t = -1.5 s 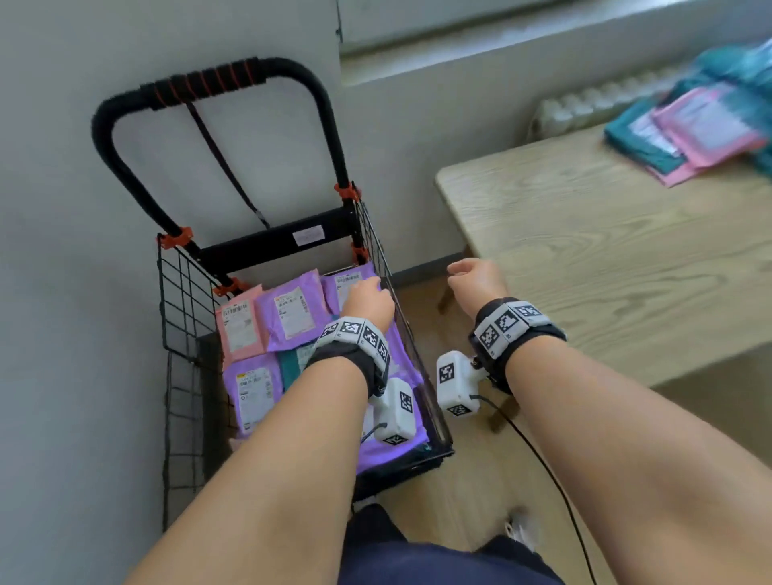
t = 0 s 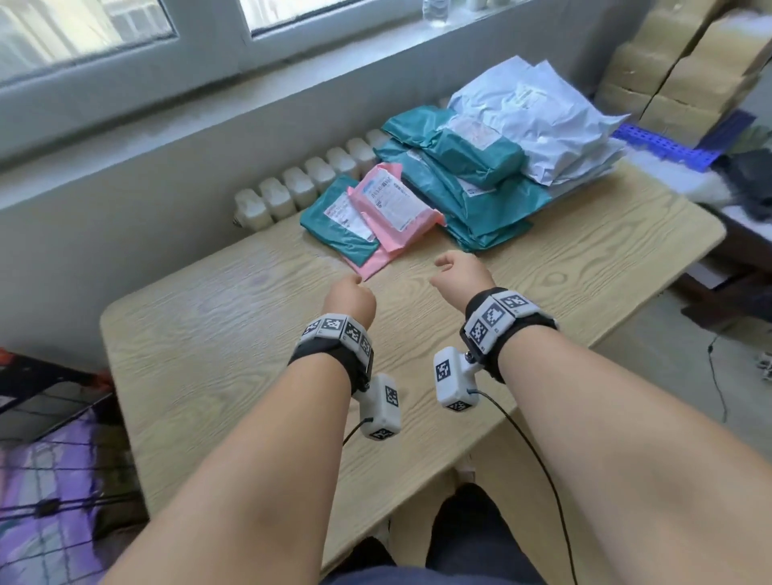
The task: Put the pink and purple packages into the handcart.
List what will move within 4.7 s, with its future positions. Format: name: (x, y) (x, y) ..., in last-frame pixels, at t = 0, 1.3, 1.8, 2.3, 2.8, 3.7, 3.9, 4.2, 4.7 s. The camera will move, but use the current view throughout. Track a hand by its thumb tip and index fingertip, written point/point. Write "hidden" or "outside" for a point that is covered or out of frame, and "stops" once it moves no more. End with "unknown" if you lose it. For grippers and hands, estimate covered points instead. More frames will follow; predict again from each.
small puffy pink package: (393, 205) (373, 250) (332, 342) (315, 389) (292, 386) outside outside outside outside
small square green package: (340, 220) (319, 262) (274, 349) (245, 398) (261, 393) stops
flat pink package: (374, 261) (365, 302) (317, 407) (307, 433) (295, 463) stops
left hand: (359, 289)/(358, 274) (346, 319)/(344, 292) (297, 422)/(301, 398) (283, 457)/(289, 454) (268, 457)/(281, 447) outside outside outside outside
right hand: (438, 275)/(433, 260) (399, 264)/(380, 251) (360, 351)/(345, 350) (347, 394)/(340, 376) (309, 392)/(305, 391) outside outside outside outside

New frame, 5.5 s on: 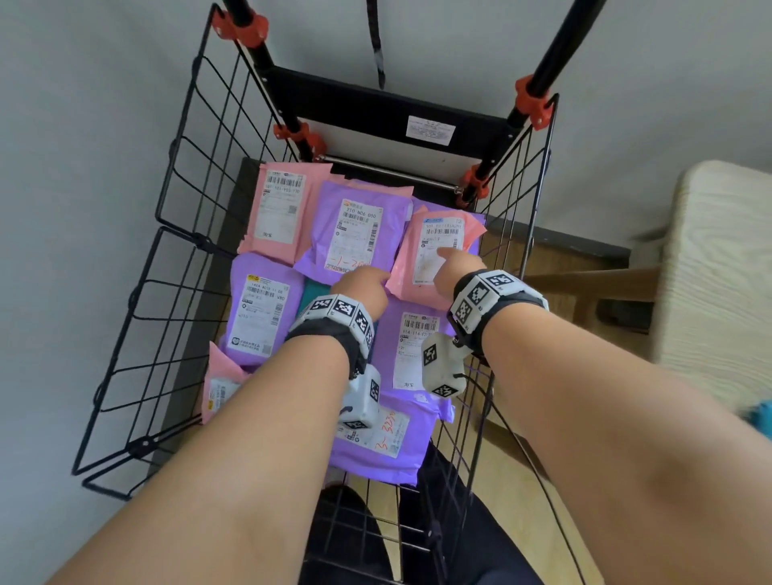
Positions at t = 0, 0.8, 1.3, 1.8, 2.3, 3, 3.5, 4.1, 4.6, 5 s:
small square green package: (762, 417) (762, 417) (762, 417) (762, 417) (765, 433) (620, 357) (339, 315) (279, 307) (267, 315) (255, 311)
left hand: (372, 293)/(391, 293) (363, 385)/(391, 357) (653, 479)/(674, 436) outside outside/(771, 477) (602, 483)/(609, 470) (238, 415)/(263, 393) (195, 354)/(210, 353) (200, 362)/(218, 343) (278, 373)/(294, 328)
right hand: (442, 272)/(440, 249) (471, 423)/(489, 378) (771, 539)/outside outside outside outside (400, 394)/(386, 371) (309, 352)/(302, 334) (321, 363)/(319, 342) (401, 367)/(389, 348)

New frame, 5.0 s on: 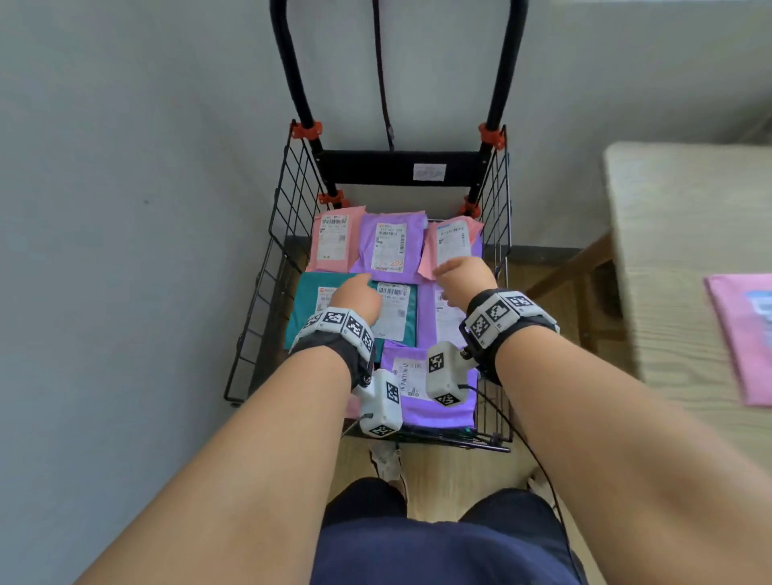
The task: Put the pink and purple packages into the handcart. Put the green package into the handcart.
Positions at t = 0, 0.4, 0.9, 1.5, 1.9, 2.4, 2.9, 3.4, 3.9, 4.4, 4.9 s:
flat pink package: (747, 334) (747, 334) (747, 334) (750, 333) (735, 339) (618, 279) (435, 280) (406, 303) (409, 313) (429, 317) (429, 317)
left hand: (366, 291)/(369, 272) (532, 268)/(541, 259) (752, 339)/(735, 315) outside/(758, 365) (747, 364)/(744, 354) (597, 329)/(596, 313) (393, 317)/(401, 309) (363, 320)/(368, 318) (361, 332)/(365, 321) (448, 272)/(453, 263) (732, 311)/(741, 316)
right hand: (443, 277)/(433, 272) (654, 280)/(626, 270) outside outside outside (724, 321)/(704, 309) (490, 304)/(479, 298) (432, 326)/(431, 322) (437, 329)/(438, 333) (511, 294)/(507, 298) outside

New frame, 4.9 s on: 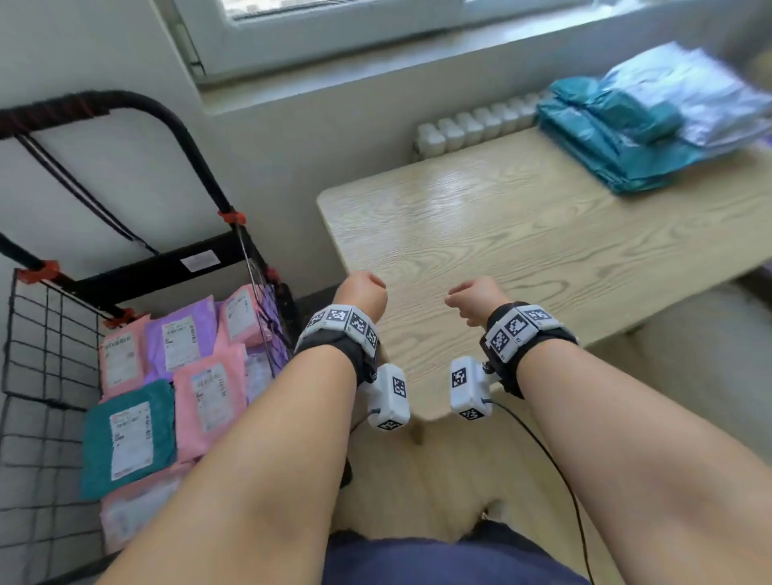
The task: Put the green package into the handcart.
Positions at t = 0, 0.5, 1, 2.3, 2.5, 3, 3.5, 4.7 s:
bulky green package: (618, 109) (618, 109) (618, 109) (618, 103) (611, 112) (572, 153) (489, 209) (474, 198)
large flat green package: (627, 159) (627, 159) (627, 159) (629, 161) (626, 169) (593, 211) (517, 274) (512, 249)
long green package: hidden hidden hidden (569, 136) (562, 146) (521, 193) (438, 253) (414, 249)
left hand: (371, 291)/(387, 289) (576, 267)/(579, 264) (637, 196)/(637, 195) (621, 164)/(599, 166) (612, 178)/(597, 179) (576, 231)/(557, 229) (497, 302)/(479, 298) (491, 232)/(497, 239)
right hand: (446, 301)/(444, 302) (648, 268)/(642, 266) (723, 185)/(718, 184) (636, 128)/(636, 106) (634, 135)/(630, 113) (599, 176)/(589, 153) (517, 239)/(506, 209) (513, 194)/(490, 196)

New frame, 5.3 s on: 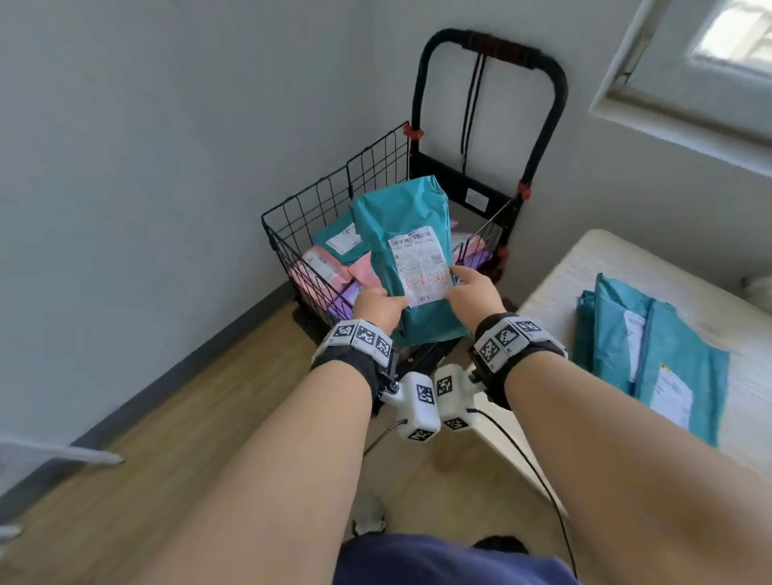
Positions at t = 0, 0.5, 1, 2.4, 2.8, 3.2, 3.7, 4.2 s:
bulky green package: (410, 259) (365, 249) (343, 259) (351, 306) (348, 291) stops
left hand: (409, 302)/(405, 303) (363, 254)/(364, 265) (346, 231)/(351, 255) unknown
right hand: (452, 289)/(444, 267) (400, 256)/(388, 249) (378, 243)/(365, 241) (382, 282)/(383, 286) (382, 257)/(385, 259) (407, 257)/(407, 255) (542, 298)/(537, 287) (699, 404)/(706, 394)

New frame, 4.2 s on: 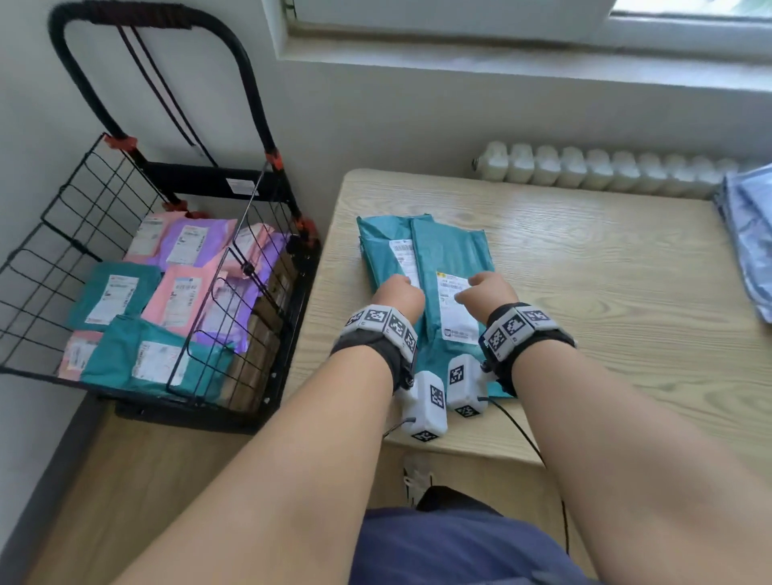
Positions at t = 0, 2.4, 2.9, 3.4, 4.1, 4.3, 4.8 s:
large flat green package: (454, 299) (75, 329) (90, 325) (95, 339) (97, 346) stops
right hand: (464, 296)/(469, 281) (121, 299)/(121, 301) (116, 290)/(125, 292) (123, 305)/(121, 314) (116, 294)/(113, 294) (105, 288)/(101, 286) (194, 288)/(191, 278)

